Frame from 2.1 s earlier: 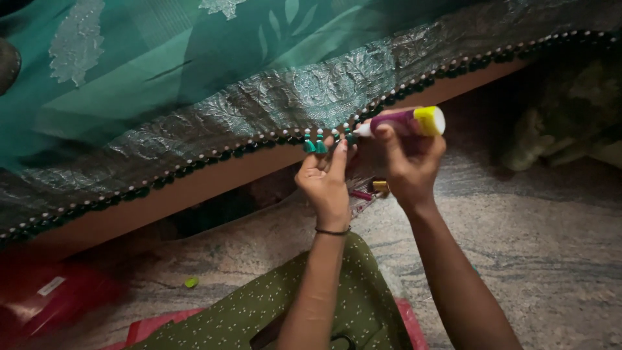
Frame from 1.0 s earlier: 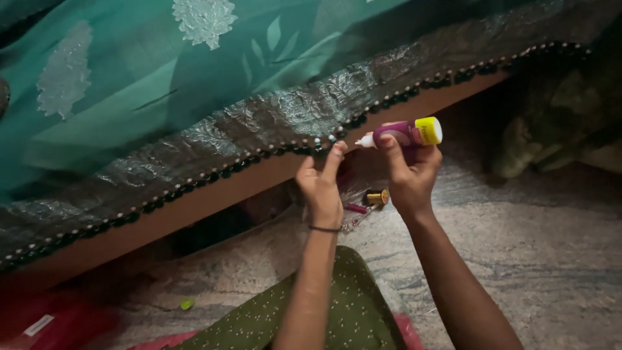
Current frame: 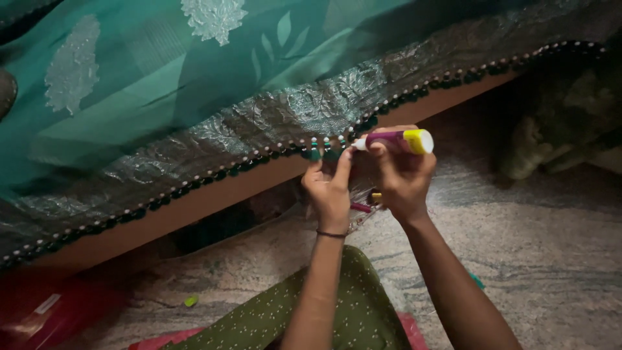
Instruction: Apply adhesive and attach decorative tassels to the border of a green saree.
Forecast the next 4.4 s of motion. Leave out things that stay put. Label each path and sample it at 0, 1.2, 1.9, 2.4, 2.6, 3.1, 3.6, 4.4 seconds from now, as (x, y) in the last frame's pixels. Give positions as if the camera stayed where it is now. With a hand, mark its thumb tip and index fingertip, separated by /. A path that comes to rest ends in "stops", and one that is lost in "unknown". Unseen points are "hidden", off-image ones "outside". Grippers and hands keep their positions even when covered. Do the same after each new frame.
purple and yellow glue bottle: (394, 142) (413, 133) (404, 132) (403, 134) (409, 134) (417, 131) (420, 131) (410, 132)
green saree with silver tasseled border: (241, 87) (238, 92) (233, 94) (235, 91) (236, 90) (229, 98) (218, 100) (221, 90)
left hand: (347, 154)/(341, 144) (350, 152)/(348, 148) (355, 147)/(352, 156) (359, 147)/(356, 147) (361, 147)/(357, 146) (362, 144)/(347, 142) (356, 137)/(349, 137) (357, 149)/(363, 146)
right hand: (374, 145)/(381, 135) (394, 136)/(401, 128) (386, 136)/(390, 126) (384, 138)/(389, 128) (392, 138)/(394, 130) (399, 132)/(403, 124) (403, 133)/(403, 129) (394, 136)/(397, 128)

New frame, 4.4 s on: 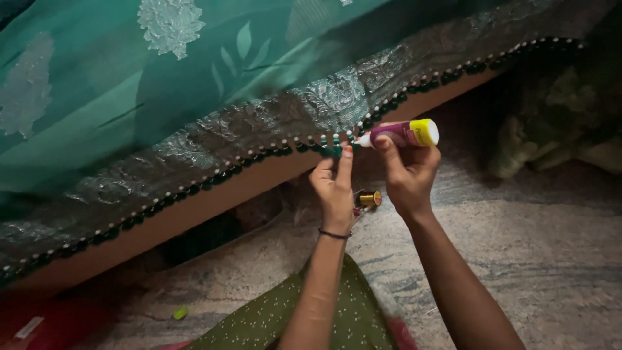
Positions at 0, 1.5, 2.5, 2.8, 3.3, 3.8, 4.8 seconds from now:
purple and yellow glue bottle: (398, 134) (456, 126) outside outside outside outside outside
green saree with silver tasseled border: (208, 97) (203, 108) (277, 96) (273, 91) (280, 96) (281, 91) (276, 95)
left hand: (347, 152)/(353, 149) (354, 137)/(364, 116) (564, 92)/(567, 91) (538, 89)/(550, 86) (545, 84)/(553, 78) (547, 79)/(555, 77) (579, 106)/(553, 87)
right hand: (382, 139)/(385, 130) (439, 124)/(439, 120) outside outside outside outside outside

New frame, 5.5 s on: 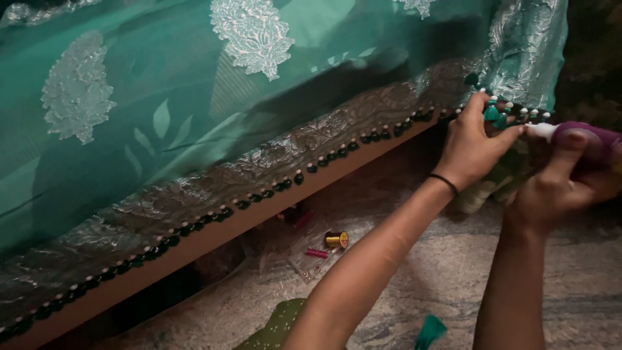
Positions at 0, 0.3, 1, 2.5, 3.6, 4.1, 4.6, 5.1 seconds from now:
purple and yellow glue bottle: (585, 139) (584, 140) (562, 136) outside outside outside (609, 129) (608, 130)
green saree with silver tasseled border: (236, 110) (239, 109) (241, 109) (245, 107) (247, 102) (251, 100) (255, 101) (259, 100)
left hand: (522, 127)/(496, 107) (522, 126)/(498, 106) (514, 136)/(501, 108) (457, 109)/(521, 127) (460, 101)/(521, 114) (465, 108)/(519, 115) (469, 113)/(513, 118) (468, 113)/(511, 117)
right hand: (572, 141)/(592, 139) (563, 144)/(599, 143) (515, 135)/(529, 131) outside outside outside (596, 122)/(615, 120) (593, 123)/(615, 123)

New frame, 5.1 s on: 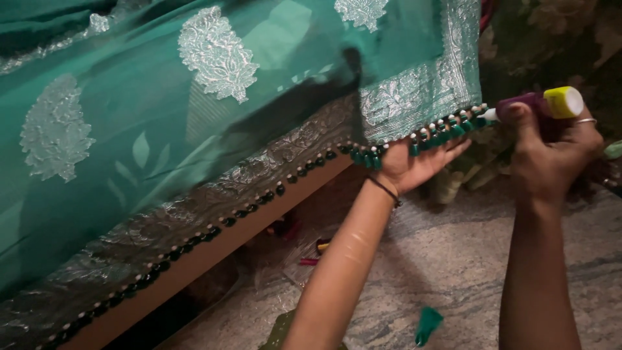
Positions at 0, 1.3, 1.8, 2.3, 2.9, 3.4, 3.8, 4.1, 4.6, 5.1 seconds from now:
purple and yellow glue bottle: (535, 107) (513, 107) (508, 105) (513, 107) (492, 112) (492, 113) (493, 116) (489, 119) (489, 122) (471, 128)
left hand: (414, 111)/(455, 107) (413, 110)/(450, 111) (414, 111)/(449, 113) (416, 112)/(451, 110) (414, 114)/(447, 116) (418, 116)/(446, 116) (418, 113)/(453, 116) (417, 123)/(443, 124) (417, 116)/(449, 117) (415, 117)/(450, 117)
right hand: (521, 103)/(539, 99) (498, 102)/(510, 98) (494, 106)/(506, 104) (500, 104)/(509, 103) (477, 116)/(483, 112) (478, 112)/(482, 109) (480, 116)/(484, 111) (474, 117)/(478, 116) (472, 119)/(477, 118) (456, 129)/(462, 124)

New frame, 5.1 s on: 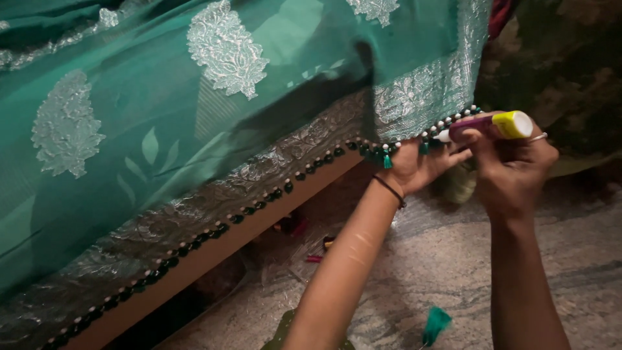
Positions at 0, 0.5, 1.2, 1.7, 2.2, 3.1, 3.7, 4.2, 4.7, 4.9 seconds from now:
purple and yellow glue bottle: (484, 127) (492, 138) (482, 137) (486, 137) (511, 141) (542, 144) (498, 131) (482, 139) (486, 139) (473, 145)
left hand: (424, 116)/(459, 115) (425, 113)/(465, 116) (420, 112)/(467, 120) (421, 111)/(469, 117) (388, 143)/(411, 137) (365, 133)/(413, 131) (358, 134)/(410, 127) (350, 138)/(407, 127) (344, 150)/(411, 133) (361, 135)/(410, 130)
right hand: (468, 128)/(474, 123) (474, 137)/(481, 132) (470, 135)/(476, 130) (471, 134)/(475, 131) (503, 139)/(513, 135) (530, 140)/(541, 129) (481, 126)/(492, 123) (469, 135)/(480, 131) (470, 135)/(480, 133) (454, 142)/(464, 138)

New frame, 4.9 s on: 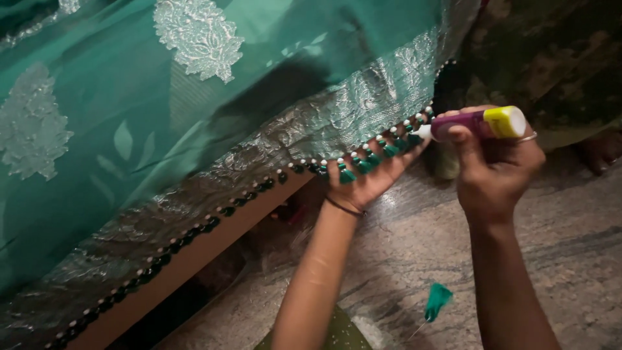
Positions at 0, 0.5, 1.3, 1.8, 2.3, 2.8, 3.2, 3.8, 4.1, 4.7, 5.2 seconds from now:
purple and yellow glue bottle: (473, 124) (454, 125) (468, 131) (448, 142) (450, 133) (468, 127) (468, 126) (444, 140) (462, 138) (431, 149) (452, 141)
green saree with silver tasseled border: (199, 115) (197, 112) (198, 112) (199, 111) (196, 113) (194, 109) (195, 110) (201, 106) (202, 105) (203, 102) (207, 102)
left hand: (354, 121)/(405, 112) (350, 138)/(395, 127) (344, 146)/(376, 137) (343, 160)/(369, 141) (391, 148)/(380, 130) (395, 149)/(388, 131) (393, 150)/(382, 129) (395, 152)/(389, 136) (389, 154)/(382, 131) (386, 153)/(388, 140) (371, 154)/(376, 135)
right hand: (453, 123)/(464, 118) (434, 120)/(443, 122) (447, 130)/(460, 123) (404, 142)/(423, 141) (458, 120)/(446, 122) (465, 123)/(482, 116) (462, 121)/(477, 115) (436, 138)/(450, 131) (453, 134)/(469, 130) (426, 147)/(435, 138) (448, 138)/(464, 129)

